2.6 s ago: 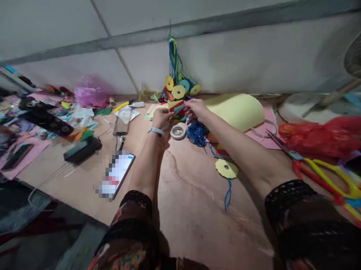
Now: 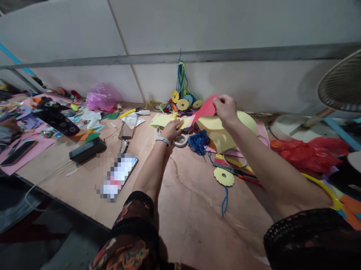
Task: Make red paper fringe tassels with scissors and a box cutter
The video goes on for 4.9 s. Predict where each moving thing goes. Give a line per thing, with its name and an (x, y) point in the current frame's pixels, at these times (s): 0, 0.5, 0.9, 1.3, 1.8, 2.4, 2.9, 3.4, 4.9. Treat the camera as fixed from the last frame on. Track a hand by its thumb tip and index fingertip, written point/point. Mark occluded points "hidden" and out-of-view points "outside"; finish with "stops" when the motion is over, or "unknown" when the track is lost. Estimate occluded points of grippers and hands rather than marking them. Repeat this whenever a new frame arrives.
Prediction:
red paper sheet: (205, 110) (236, 142) (230, 157) (227, 209) (219, 188) (217, 184) stops
left hand: (184, 130)/(186, 120) (219, 139)/(234, 130) (215, 158)/(237, 148) (218, 214)/(235, 207) (216, 208)/(214, 201) (217, 214)/(220, 198) (221, 231)/(222, 198) (222, 232)/(220, 198) (223, 231)/(220, 204)

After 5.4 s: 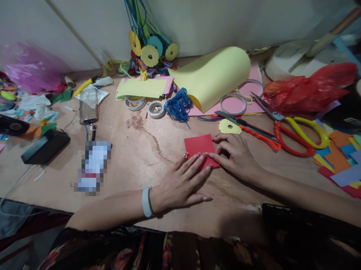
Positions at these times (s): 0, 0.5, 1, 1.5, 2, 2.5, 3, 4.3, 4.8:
red paper sheet: (201, 151) (201, 152) (199, 150) (199, 152) (201, 153) (199, 149) (219, 146) (206, 141) (205, 136)
left hand: (210, 203)/(212, 166) (210, 202)/(210, 167) (210, 203)/(209, 167) (197, 205)/(198, 169) (195, 206)/(196, 170) (202, 173)/(200, 165) (212, 135)/(209, 140) (206, 132)/(206, 131) (208, 138)/(209, 134)
right hand: (211, 153)/(218, 155) (210, 153)/(217, 155) (210, 176)/(208, 152) (215, 204)/(210, 163) (220, 200)/(217, 166) (216, 170)/(205, 164) (224, 125)/(222, 125) (221, 129)/(220, 131) (222, 127)/(221, 130)

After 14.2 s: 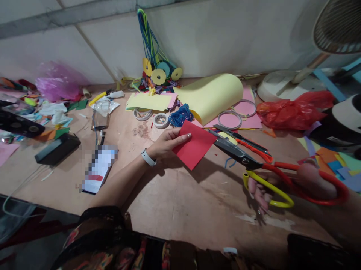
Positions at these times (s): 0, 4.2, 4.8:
red paper sheet: (193, 145) (208, 156) (239, 130)
red paper piece: hidden (195, 174) (202, 166)
scissors with red and yellow handles: (267, 171) (287, 141) (287, 141)
left hand: (193, 136)/(194, 137) (208, 151)/(202, 157) (210, 150)/(198, 158)
right hand: (300, 166)/(263, 193) (238, 173)/(225, 159) (247, 122)/(250, 119)

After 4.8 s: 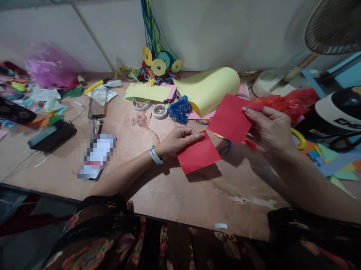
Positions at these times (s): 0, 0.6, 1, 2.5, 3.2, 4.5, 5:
red paper sheet: (235, 119) (215, 145) (205, 157) (205, 154) stops
red paper piece: (199, 153) (178, 139) (175, 138) stops
left hand: (207, 135)/(196, 145) (191, 137)/(195, 123) (197, 165)/(202, 165) (207, 187)/(207, 160) (207, 188)/(206, 159) (201, 194)/(201, 159) (197, 193)/(196, 161)
right hand: (242, 111)/(245, 108) (214, 138)/(212, 135) (214, 138)/(216, 138) (211, 152)/(218, 155) (212, 151)/(218, 155) (209, 195)/(210, 162) (207, 190)/(204, 164)

